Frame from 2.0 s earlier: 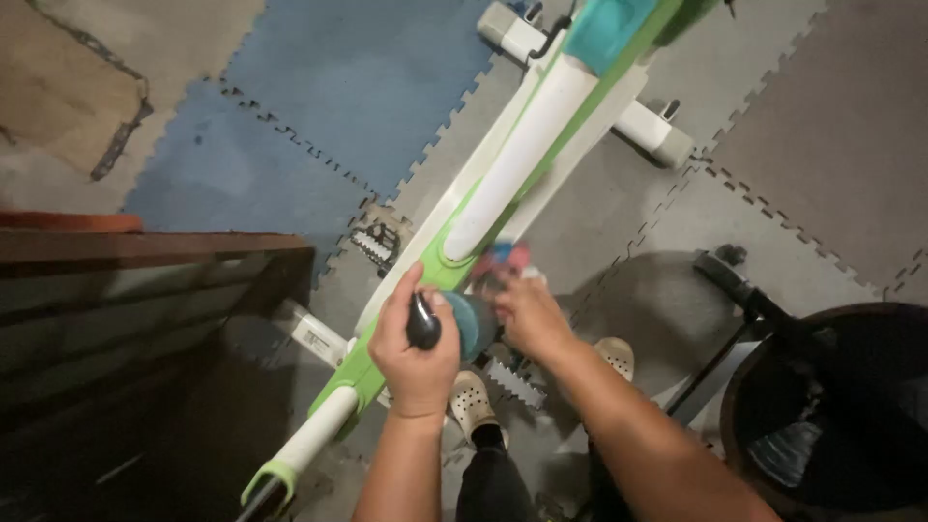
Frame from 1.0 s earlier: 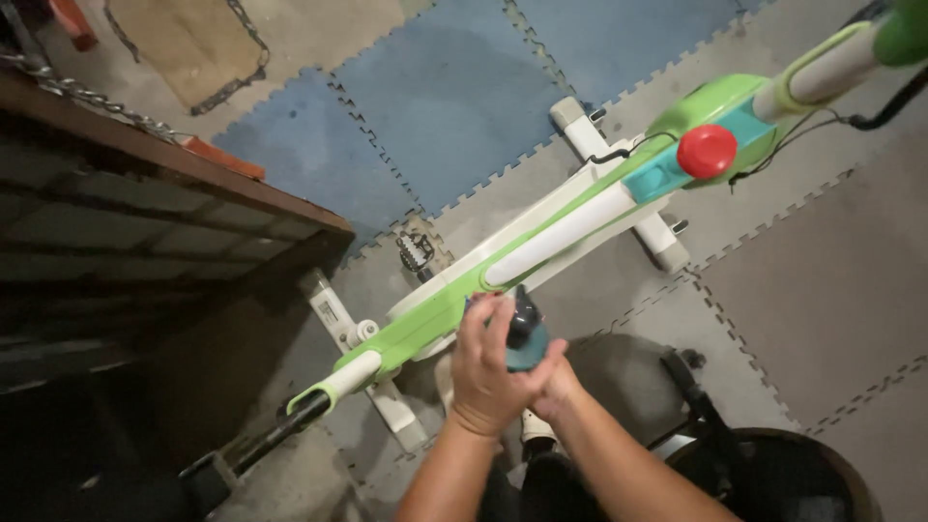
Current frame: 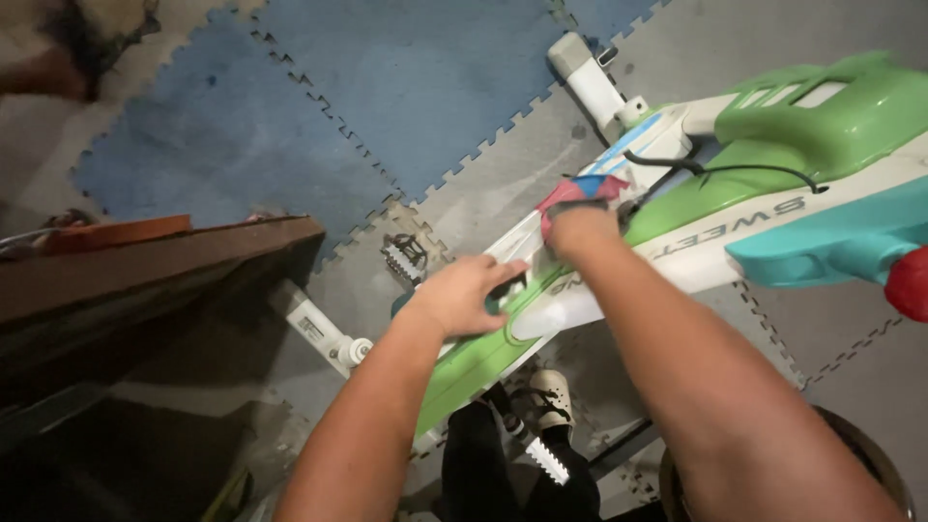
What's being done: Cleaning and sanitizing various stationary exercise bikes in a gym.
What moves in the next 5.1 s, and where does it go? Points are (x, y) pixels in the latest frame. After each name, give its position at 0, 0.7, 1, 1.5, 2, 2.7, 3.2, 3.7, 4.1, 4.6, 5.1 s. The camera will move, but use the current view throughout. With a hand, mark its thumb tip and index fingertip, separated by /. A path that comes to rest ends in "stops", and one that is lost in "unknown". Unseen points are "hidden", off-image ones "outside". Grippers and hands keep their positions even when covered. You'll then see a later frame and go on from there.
teal pump bottle: (435, 300) (386, 332) (405, 345) (400, 485) (416, 499) (411, 493) outside outside outside outside outside
pink, blue and gray cleaning cloth: (583, 196) (488, 257) (533, 247) (389, 368) (446, 296) (485, 290) (360, 407) outside outside outside outside
left hand: (503, 318)/(526, 261) (465, 351)/(479, 301) (456, 343)/(443, 299) (425, 472)/(368, 445) (436, 467)/(394, 428) (430, 460)/(379, 426) outside/(311, 521) outside outside outside outside
right hand: (552, 236)/(568, 230) (492, 294)/(497, 295) (535, 279)/(544, 278) (403, 413)/(383, 397) (465, 322)/(458, 321) (486, 339)/(473, 321) (366, 422)/(356, 409) outside outside outside outside

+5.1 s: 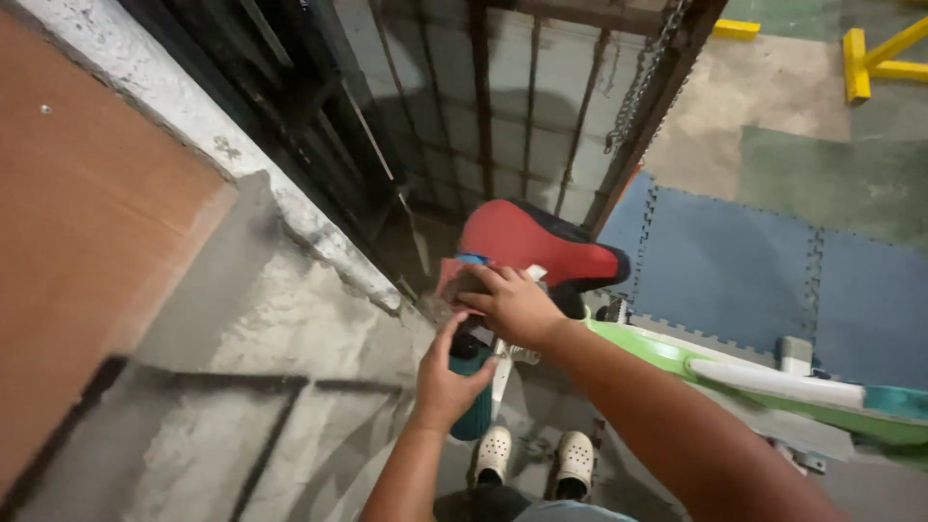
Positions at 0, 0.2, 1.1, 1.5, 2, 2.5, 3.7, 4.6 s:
teal pump bottle: (470, 390) (486, 381) (485, 376) (510, 379) (545, 388) (593, 396) (569, 369) (518, 379)
pink, blue and gray cleaning cloth: (467, 284) (525, 283) (517, 293) (588, 278) (788, 297) (819, 330) (639, 308) (627, 301)
red and black bike seat cover: (531, 249) (531, 249) (566, 253) (569, 262) (738, 230) (774, 258) (644, 274) (629, 274)
left hand: (499, 362)/(465, 311) (516, 359)/(491, 304) (512, 342)/(484, 292) (539, 345)/(510, 290) (583, 361)/(561, 301) (635, 373)/(620, 310) (599, 338)/(583, 276) (547, 352)/(536, 291)
right hand: (478, 319)/(461, 296) (531, 304)/(519, 295) (520, 309)/(507, 278) (585, 287)/(573, 295) (791, 294)/(803, 290) (833, 330)/(833, 323) (635, 314)/(619, 264) (624, 310)/(612, 250)

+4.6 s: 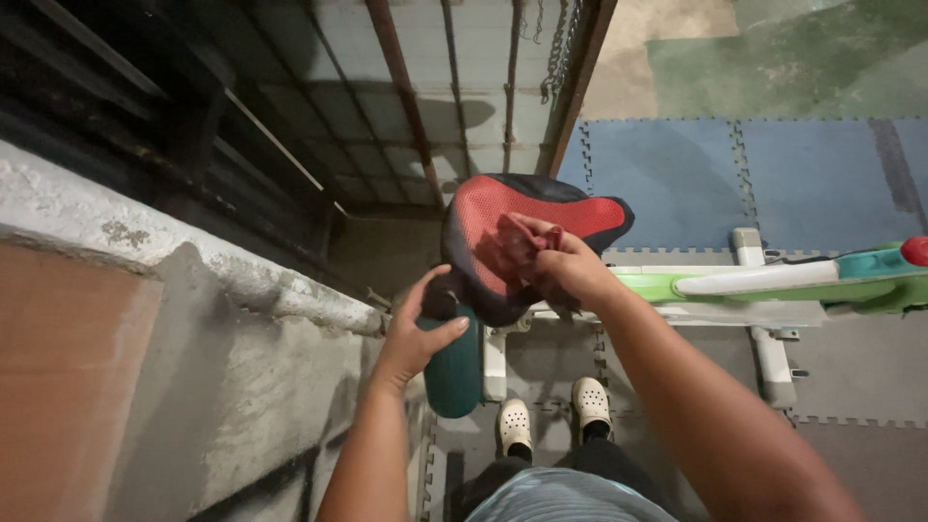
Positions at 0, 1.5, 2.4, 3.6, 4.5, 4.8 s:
teal pump bottle: (451, 362) outside outside outside outside outside
pink, blue and gray cleaning cloth: (534, 258) outside outside outside outside outside
red and black bike seat cover: (522, 232) (409, 244) stops
left hand: (471, 328)/(449, 271) outside outside outside outside outside
right hand: (532, 267)/(508, 212) (915, 323)/outside outside outside outside outside

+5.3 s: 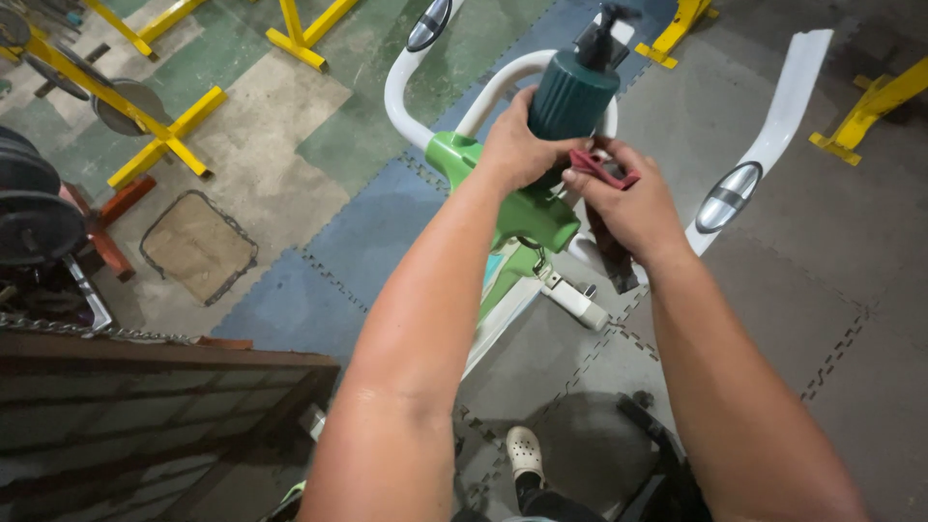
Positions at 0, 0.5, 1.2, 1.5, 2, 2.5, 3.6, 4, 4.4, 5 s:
teal pump bottle: (571, 101) (477, 129) (386, 345) (384, 365) (382, 371) (382, 375) (404, 363) stops
pink, blue and gray cleaning cloth: (603, 207) (547, 195) (430, 340) (440, 373) (429, 384) (429, 377) (452, 348) (336, 499) outside outside
red and black bike seat cover: outside outside outside outside outside outside outside outside (234, 481) (228, 480)
left hand: (581, 148)/(542, 92) (497, 186)/(456, 109) (422, 359)/(388, 328) (420, 375)/(380, 360) (418, 379)/(374, 371) (421, 382)/(368, 377) (414, 439)/(386, 436) outside outside outside
right hand: (572, 180)/(591, 147) (522, 176)/(519, 88) (403, 351)/(402, 335) (416, 359)/(409, 342) (408, 373)/(397, 354) (412, 368)/(403, 355) (437, 338)/(425, 315) outside/(305, 504) outside/(288, 509) (277, 497)/(289, 487)

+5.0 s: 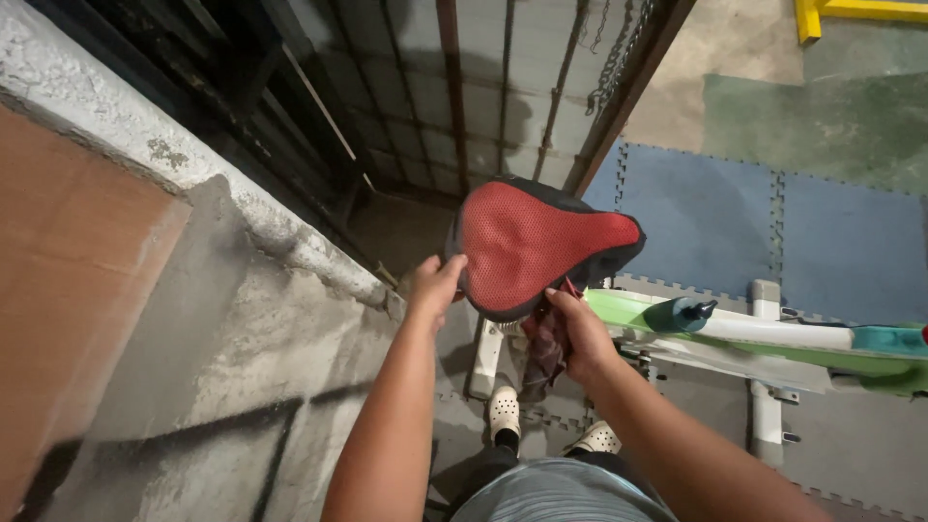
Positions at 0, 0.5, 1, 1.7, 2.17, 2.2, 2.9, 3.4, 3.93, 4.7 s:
pink, blue and gray cleaning cloth: (545, 345) (551, 352) (555, 353) (645, 308) (540, 195) (540, 195) (538, 193) (546, 191) (552, 171) (601, 377)
red and black bike seat cover: (536, 246) (531, 250) (531, 256) (530, 265) (538, 279) (538, 280) (542, 278) (539, 285) (537, 288) (551, 275)
left hand: (468, 256)/(446, 260) (452, 259)/(455, 279) (449, 280)/(464, 287) (459, 198)/(444, 230) (496, 211)/(495, 205) (498, 210)/(498, 203) (507, 201)/(502, 182) (505, 211)/(494, 205) (478, 223)/(475, 229) (443, 269)/(474, 287)
right hand: (552, 296)/(554, 298) (556, 302)/(555, 309) (554, 313)/(557, 312) (599, 294)/(599, 307) (538, 206)/(538, 202) (538, 207)/(537, 203) (541, 209)/(538, 200) (545, 202)/(546, 199) (550, 186)/(551, 179) (587, 323)/(594, 316)

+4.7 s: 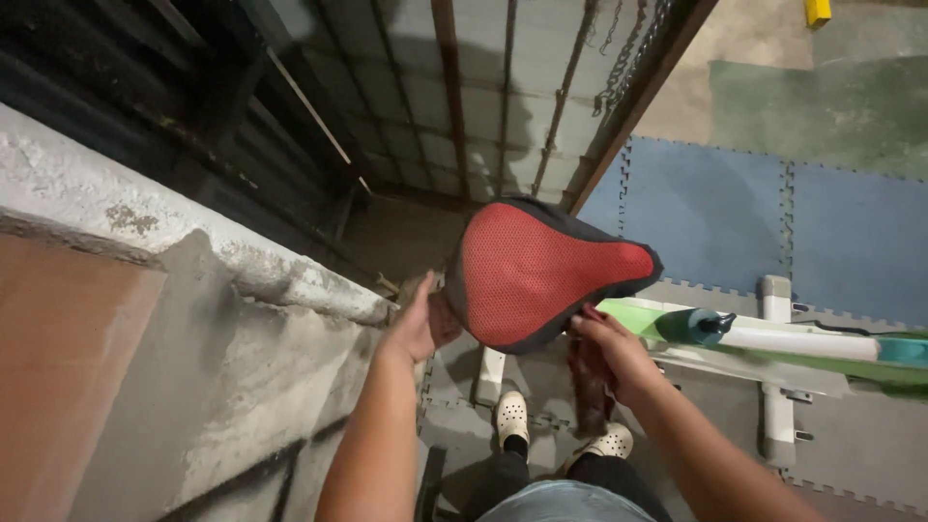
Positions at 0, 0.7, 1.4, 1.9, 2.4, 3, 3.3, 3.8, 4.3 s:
pink, blue and gray cleaning cloth: (589, 374) (638, 336) (654, 332) (560, 208) (539, 211) (536, 202) (537, 198) (530, 195) (558, 156)
red and black bike seat cover: (536, 274) (554, 274) (533, 277) (534, 280) (523, 293) (520, 289) (520, 286) (514, 279) (524, 277)
left hand: (430, 271)/(462, 289) (456, 288)/(466, 292) (437, 285)/(445, 284) (441, 223)/(433, 256) (468, 230)/(468, 250) (464, 231)/(467, 245) (469, 236)/(470, 247) (438, 278)/(456, 298) (451, 319)/(444, 329)
right hand: (573, 321)/(581, 314) (660, 279)/(648, 292) (662, 280)/(669, 281) (562, 209)/(565, 212) (540, 218)/(539, 216) (536, 206)/(539, 214) (533, 203)/(541, 214) (528, 198)/(539, 208) (537, 166)/(542, 150)

